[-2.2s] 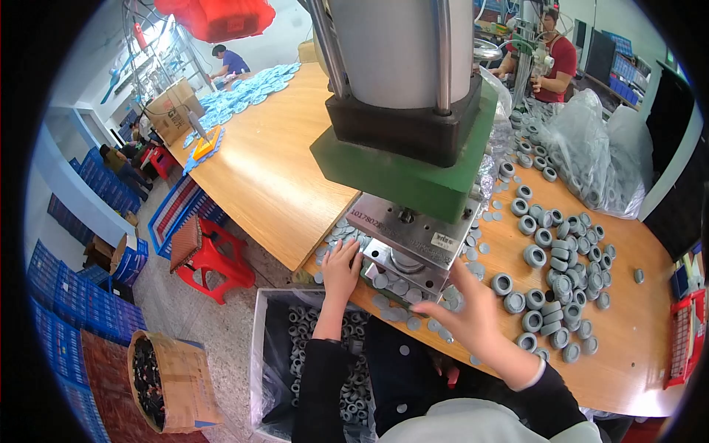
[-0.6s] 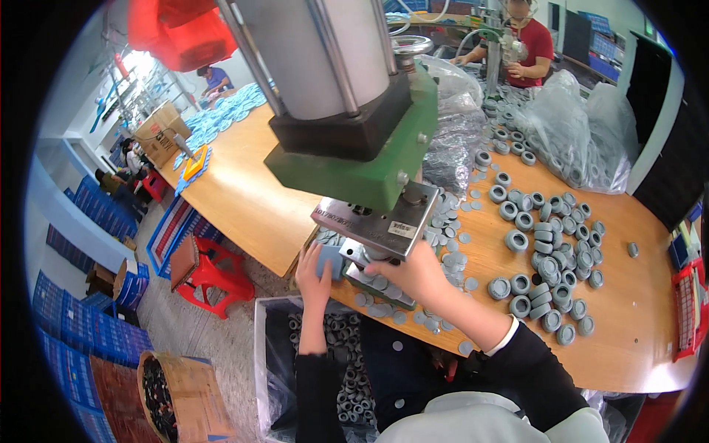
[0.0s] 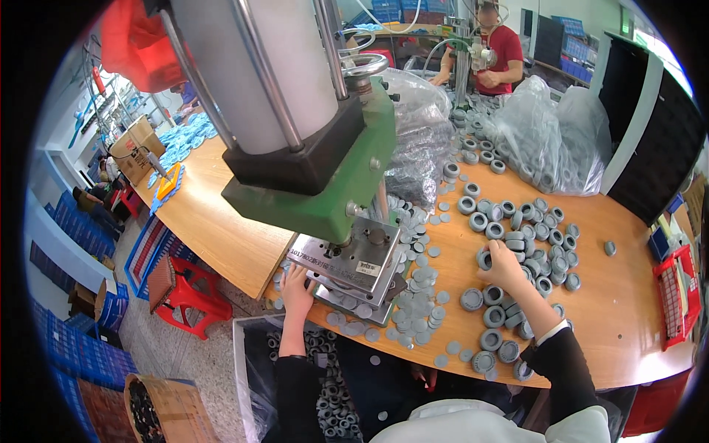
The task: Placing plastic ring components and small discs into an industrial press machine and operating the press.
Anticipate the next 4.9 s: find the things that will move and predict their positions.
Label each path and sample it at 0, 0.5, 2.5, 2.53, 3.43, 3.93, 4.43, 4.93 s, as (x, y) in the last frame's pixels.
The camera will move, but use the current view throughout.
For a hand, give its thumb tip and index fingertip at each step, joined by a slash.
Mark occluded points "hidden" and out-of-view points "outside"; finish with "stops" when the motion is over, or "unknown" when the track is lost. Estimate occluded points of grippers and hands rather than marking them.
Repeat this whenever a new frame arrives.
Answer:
gray plastic ring: (486, 259) (498, 262) (351, 275) (351, 275) (347, 272) (320, 311) hidden hidden
gray plastic ring: hidden hidden (490, 256) (491, 258) (493, 295) (371, 282) (348, 275) hidden
gray plastic ring: (472, 299) (472, 299) (472, 299) (472, 299) (472, 299) (472, 299) (472, 299) (458, 292)
left hand: (313, 282)/(309, 266) (354, 269)/(339, 246) (316, 278)/(311, 263) (316, 278)/(311, 262) (344, 272)/(328, 249) (334, 301)/(313, 295) (315, 278)/(308, 263) (309, 282)/(307, 272)
right hand: (483, 270)/(486, 247) (491, 274)/(496, 256) (483, 269)/(492, 244) (483, 270)/(492, 244) (487, 311)/(496, 277) (372, 299)/(380, 262) (373, 309)/(384, 272) (466, 308)/(469, 285)

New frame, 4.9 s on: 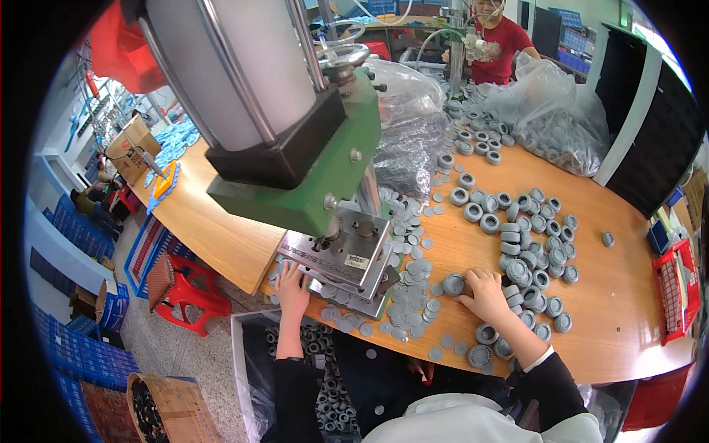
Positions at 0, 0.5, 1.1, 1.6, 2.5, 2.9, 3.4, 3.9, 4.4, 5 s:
gray plastic ring: (454, 285) (435, 274) (337, 270) (318, 290) (292, 317) hidden hidden hidden hidden hidden
gray plastic ring: (489, 290) (489, 290) (489, 290) (488, 287) (350, 267) (341, 268) stops
gray plastic ring: (490, 223) (490, 223) (490, 223) (490, 223) (490, 223) (490, 223) (491, 223) (490, 242) (521, 278) (516, 281)
left hand: (305, 276)/(303, 266) (364, 251)/(343, 233) (295, 299)/(269, 289) (306, 278)/(301, 263) (308, 308)/(281, 303) (311, 272)/(303, 259) (306, 276)/(305, 267) (311, 274)/(307, 261) (311, 273)/(308, 260) (317, 272)/(310, 256)
right hand: (462, 301)/(465, 277) (437, 294)/(440, 262) (335, 275)/(338, 256) (481, 297)/(492, 279) (352, 284)/(360, 255) (342, 301)/(354, 258) (488, 238)/(495, 225) (486, 252)/(495, 247) (514, 288)/(521, 270) (509, 290)/(517, 269)

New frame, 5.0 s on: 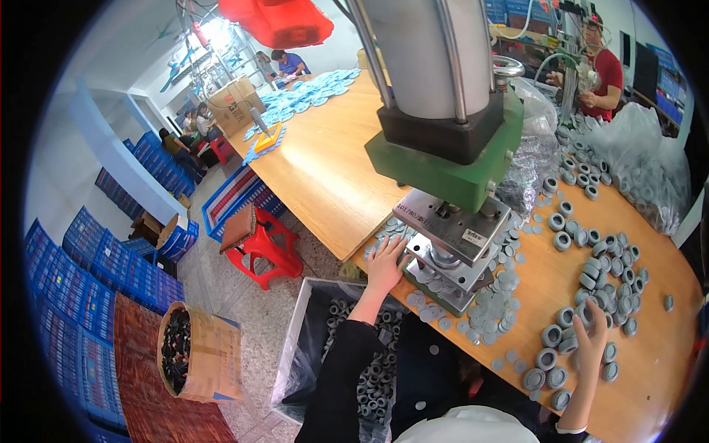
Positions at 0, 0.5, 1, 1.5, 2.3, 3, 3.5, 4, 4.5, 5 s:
gray plastic ring: (585, 313) (592, 313) (512, 296) (443, 253) (440, 252) (437, 252) hidden hidden hidden hidden
gray plastic ring: hidden hidden hidden (566, 314) (564, 307) (519, 291) (440, 257) (435, 264) (432, 261) (428, 258)
gray plastic ring: hidden hidden hidden hidden hidden hidden hidden (570, 321) (570, 321) (567, 293)
left hand: (408, 257)/(405, 240) (399, 253)/(397, 235) (453, 251)/(436, 235) (375, 292)/(353, 280) (393, 254)/(393, 243) (458, 250)/(440, 231) (375, 279)/(354, 265) (401, 259)/(399, 247) (405, 255)/(396, 236) (448, 253)/(433, 239)
right hand: (577, 321)/(589, 303) (587, 317)/(598, 302) (506, 316)/(524, 280) (437, 264)/(446, 246) (558, 314)/(569, 303) (512, 313)/(526, 291) (439, 259)/(446, 244) (501, 301)/(520, 273) (560, 331)/(570, 311) (545, 307)/(566, 278)

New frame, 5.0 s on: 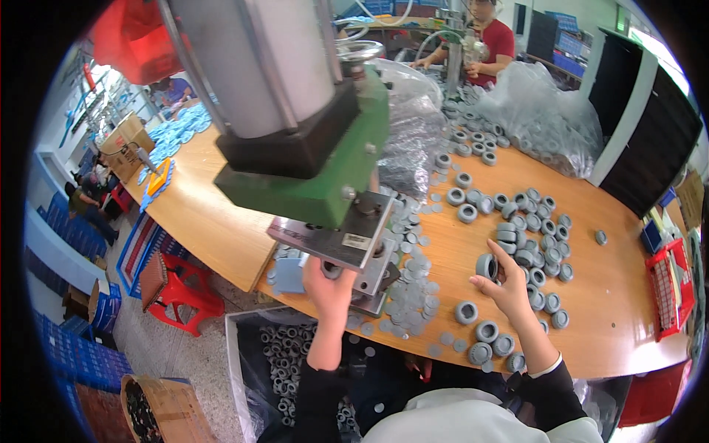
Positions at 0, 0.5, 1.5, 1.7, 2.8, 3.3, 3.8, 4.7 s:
gray plastic ring: (487, 267) (350, 269) hidden hidden hidden hidden hidden hidden
gray plastic ring: (466, 312) (466, 312) (466, 312) (470, 310) (358, 269) (341, 268) (341, 268) hidden
gray plastic ring: hidden (491, 284) (491, 284) (491, 284) (491, 284) (491, 284) (489, 287) (341, 264)
left hand: (350, 258)/(331, 248) (284, 316)/(263, 314) (309, 272)/(306, 259) (319, 273)/(304, 249) (293, 296)/(282, 291) (309, 268)/(304, 258) (306, 265)/(298, 253) (287, 327)/(259, 326)
right hand: (469, 284)/(483, 250) (350, 287)/(363, 253) (527, 311)/(537, 307) (472, 322)/(482, 300) (355, 285)/(360, 257) (392, 300)/(402, 261) (494, 298)/(489, 274) (349, 275)/(355, 251)

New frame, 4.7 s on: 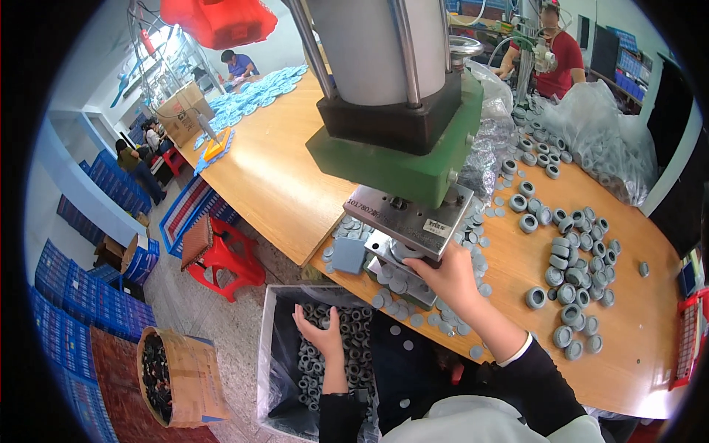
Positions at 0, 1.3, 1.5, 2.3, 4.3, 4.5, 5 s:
gray plastic ring: (405, 251) (407, 244) (407, 244) (407, 244) (409, 255) (378, 287) hidden
gray plastic ring: (536, 297) (536, 297) (536, 297) (536, 297) (495, 289) (448, 270) (409, 253)
left hand: (333, 307)/(304, 302) (414, 304)/(394, 290) (424, 309)/(407, 300) (439, 391)/(443, 382) (429, 248)/(411, 231) (399, 279)/(370, 267) (350, 258)/(342, 241)
right hand: (410, 263)/(420, 241) (542, 312)/(544, 299) (528, 322)/(531, 309) (521, 337)/(524, 324) (487, 309)/(504, 271) (443, 291)/(458, 252) (407, 273)/(415, 246)

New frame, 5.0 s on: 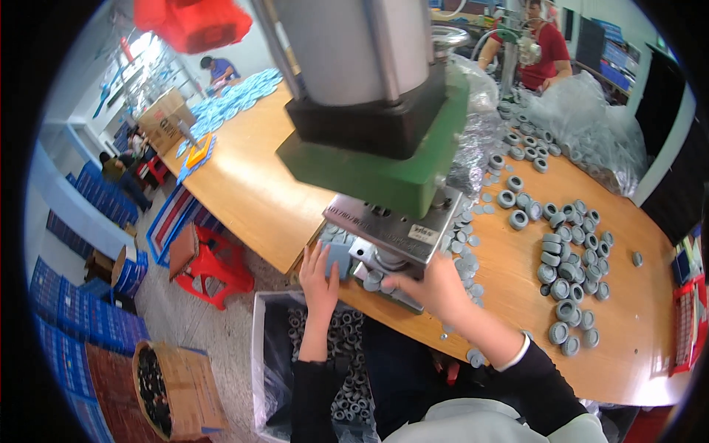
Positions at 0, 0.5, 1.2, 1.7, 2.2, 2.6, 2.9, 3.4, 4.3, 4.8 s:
gray plastic ring: (391, 259) (388, 260) (383, 260) (345, 294) hidden hidden hidden hidden hidden hidden
gray plastic ring: hidden (546, 242) (544, 243) (416, 265) (381, 254) (383, 264) hidden hidden (322, 284) (341, 258)
gray plastic ring: hidden hidden hidden hidden hidden hidden hidden (541, 266) (458, 282) (391, 253)
left hand: (332, 265)/(323, 249) (344, 260)/(343, 246) (393, 257)/(375, 223) (364, 287)/(340, 273) (335, 271)/(324, 255) (345, 263)/(345, 252) (344, 262)/(345, 251) (409, 234)/(390, 211) (333, 279)/(317, 267) (352, 259)/(340, 246)
right hand: (390, 280)/(397, 252) (541, 242)/(556, 234) (536, 259)/(548, 228) (409, 288)/(423, 249) (377, 264)/(386, 244) (510, 291)/(524, 263) (545, 280)/(555, 256) (535, 268)/(546, 256) (451, 303)/(461, 260) (384, 278)/(393, 244)

